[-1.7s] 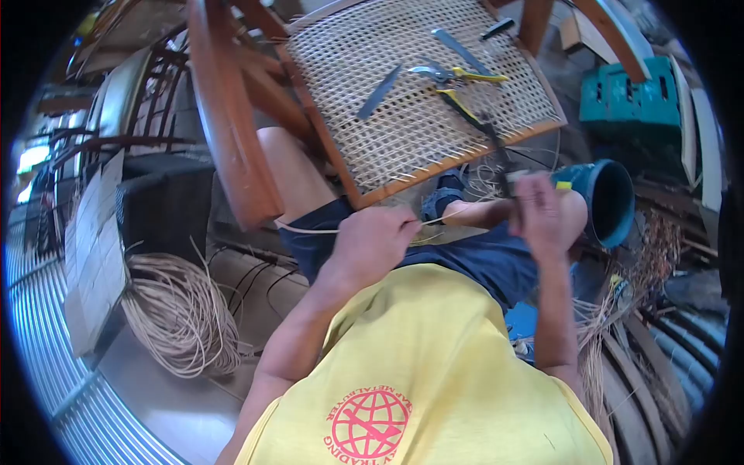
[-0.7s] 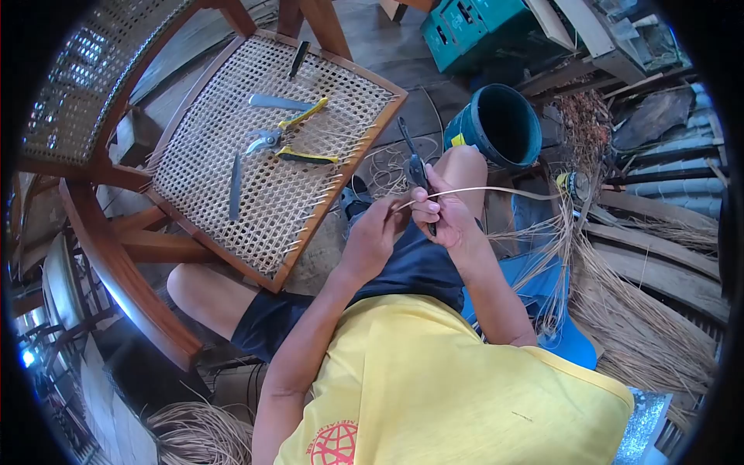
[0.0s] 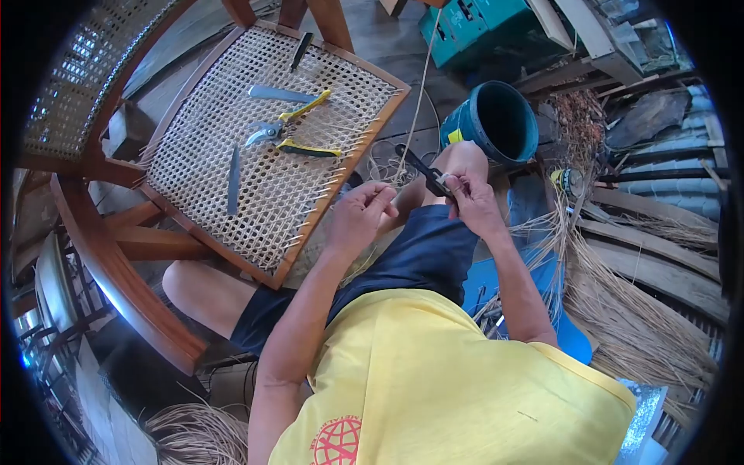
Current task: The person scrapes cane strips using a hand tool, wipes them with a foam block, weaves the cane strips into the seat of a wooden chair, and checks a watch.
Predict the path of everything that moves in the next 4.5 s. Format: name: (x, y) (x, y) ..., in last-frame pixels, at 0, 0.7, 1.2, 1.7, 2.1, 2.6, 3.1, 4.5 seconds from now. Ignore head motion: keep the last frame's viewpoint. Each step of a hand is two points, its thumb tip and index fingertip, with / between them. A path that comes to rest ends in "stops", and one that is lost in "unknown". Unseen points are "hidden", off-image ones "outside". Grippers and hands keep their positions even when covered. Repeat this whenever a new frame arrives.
black hand scraper tool: (436, 181) (391, 194) (434, 156) (405, 171) (383, 193) (527, 146) (462, 234) (363, 225)
long thin cane strip: (407, 151) (426, 169) (398, 211) (394, 215) (407, 167) (342, 247) (422, 184) (398, 193)
left hand: (392, 194)/(394, 199) (401, 212)/(399, 221) (356, 272)/(347, 281) (345, 250)/(336, 222) (384, 213)/(376, 233) (304, 278)/(318, 284) (391, 242)/(393, 235) (379, 237)/(370, 247)
right hand: (447, 179)/(447, 184) (409, 193)/(411, 202) (445, 148)/(448, 160) (419, 170)/(427, 184) (397, 181)/(402, 194) (541, 143)/(536, 154) (478, 234)/(476, 235) (378, 225)/(381, 234)

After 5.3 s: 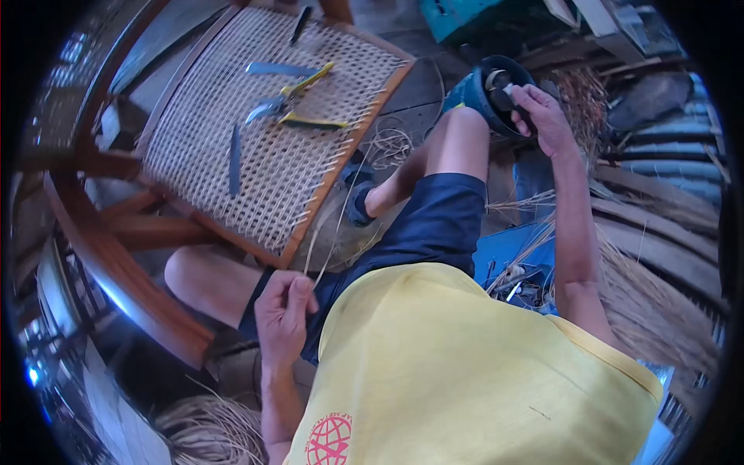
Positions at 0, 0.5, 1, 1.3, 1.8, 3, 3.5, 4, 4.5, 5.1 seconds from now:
black hand scraper tool: (502, 91) (513, 261) (529, 274) (524, 267) (527, 268) hidden hidden hidden hidden hidden
long thin cane strip: (343, 209) (368, 165) (392, 181) (361, 211) (359, 228) (494, 149) (434, 199) (381, 205) (368, 209) (345, 209)
left hand: (305, 278)/(309, 290) (285, 108)/(283, 96) (274, 118)/(280, 110) (275, 159)/(280, 153) (281, 179)/(287, 176) (227, 217)/(229, 214) (355, 187)/(350, 188) (336, 185)/(334, 182) (334, 190)/(326, 182) (327, 196)/(324, 193)
right hand: (519, 90)/(515, 99) (521, 256)/(518, 262) (539, 271)/(533, 272) (529, 264)/(527, 262) (539, 264)/(535, 263) (619, 145)/(624, 152) (581, 148)/(586, 137) (417, 216)/(414, 222) (396, 225)/(394, 225) (362, 217)/(359, 222)

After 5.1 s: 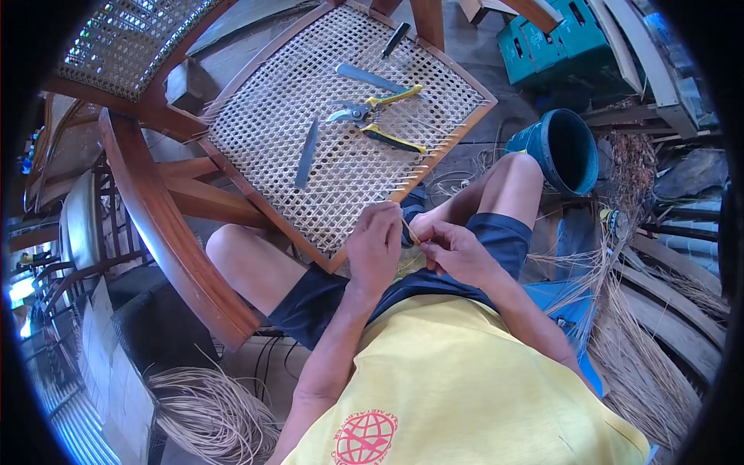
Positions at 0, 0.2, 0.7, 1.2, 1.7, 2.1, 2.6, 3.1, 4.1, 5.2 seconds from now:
long thin cane strip: (410, 232) (410, 225) (442, 241) (397, 227) (540, 230) (565, 250) (562, 253) (612, 237) (630, 190) (577, 172)
left hand: (397, 216)/(396, 212) (374, 210)/(373, 208) (250, 208)/(249, 211) (369, 218)/(361, 216) (297, 194)/(289, 196) (331, 167)/(326, 169) (544, 280)/(548, 278) (407, 52)/(405, 44) (628, 240)/(633, 236) (476, 160)/(472, 156)
right hand: (423, 243)/(418, 247) (439, 242)/(437, 247) (619, 285)/(621, 285) (436, 237)/(430, 208) (614, 252)/(617, 255) (645, 294)/(647, 300) (551, 295)/(553, 291) (635, 314)/(636, 313) (674, 334)/(680, 334) (596, 337)/(594, 339)

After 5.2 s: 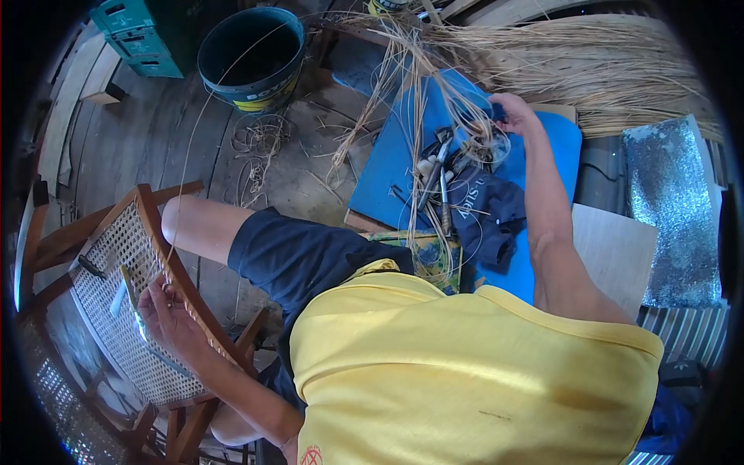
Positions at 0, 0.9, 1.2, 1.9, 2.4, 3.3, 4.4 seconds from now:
long thin cane strip: (207, 105) (198, 103) (212, 98) (235, 170) (186, 235) (192, 236) (174, 233)
blue foam block: (479, 112) (462, 111) (287, 178) (208, 192) (222, 114) (264, 53) (172, 149)
left hand: (151, 293)/(151, 289) (171, 247)/(173, 243) (217, 189)/(214, 194) (214, 189)/(215, 197) (131, 345)/(118, 359) (171, 374)/(170, 372) (151, 360)/(141, 369)
right hand: (488, 98)/(490, 100) (450, 102)/(430, 83) (327, 156)/(284, 150) (242, 141)/(242, 133) (298, 54)/(290, 53) (348, 14)/(339, 18) (280, 45)/(274, 47)

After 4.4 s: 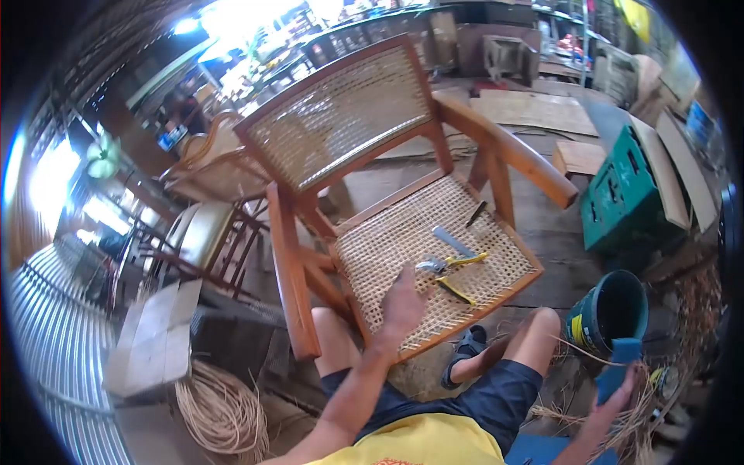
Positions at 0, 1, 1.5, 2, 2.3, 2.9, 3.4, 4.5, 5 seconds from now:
long thin cane strip: (541, 334) (541, 324) (506, 340) (599, 231) (534, 338) (532, 335) (525, 338) (553, 197) (510, 298)
blue foam block: (618, 369) (635, 392) (672, 423) (566, 372) (581, 345) (664, 396) hidden (577, 325) (579, 334)
left hand: (432, 291)/(416, 271) (431, 276)/(434, 271) (371, 251)/(370, 252) (554, 337)/(556, 333) (504, 348)/(508, 342) (409, 288)/(415, 283) (310, 243)/(321, 234) (592, 248)/(583, 240) (534, 295)/(542, 293)
right hand: (635, 363)/(633, 357) (650, 390)/(645, 383) unknown

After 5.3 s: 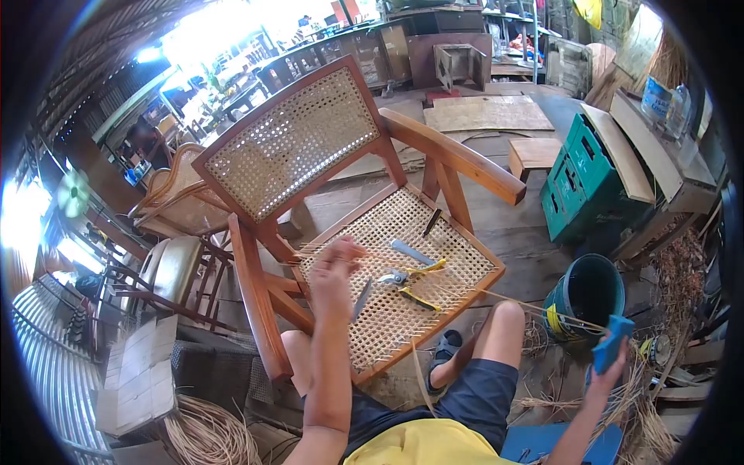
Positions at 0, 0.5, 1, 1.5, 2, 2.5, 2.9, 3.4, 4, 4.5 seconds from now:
long thin cane strip: (494, 295) (478, 326) (477, 352) (444, 339) (456, 327) (473, 335) (532, 329) (456, 411) (440, 390) (430, 386)
blue foam block: (611, 343) (511, 352) (617, 359) (609, 444) stops
tangle of cane shavings: (535, 337) (535, 337) (535, 337) (535, 337) (535, 337) (535, 337) (535, 337) (535, 337) (535, 337) (522, 328)
left hand: (348, 244)/(358, 243) (488, 332)/(480, 307) (395, 328)/(395, 323) (312, 244)/(320, 249) (366, 291)/(370, 288) (346, 279)/(354, 280) (318, 280)/(323, 284) (342, 312)/(345, 312) (383, 313)/(381, 316) (383, 322)/(384, 325)
right hand: (625, 337)/(618, 330) (534, 335)/(529, 324) (630, 356)/(628, 349) (628, 437)/(628, 440) (622, 405)/(629, 409) (504, 345)/(499, 345) (698, 327)/(703, 331) (624, 370)/(631, 370) (525, 342)/(545, 329) (493, 333)/(512, 321)

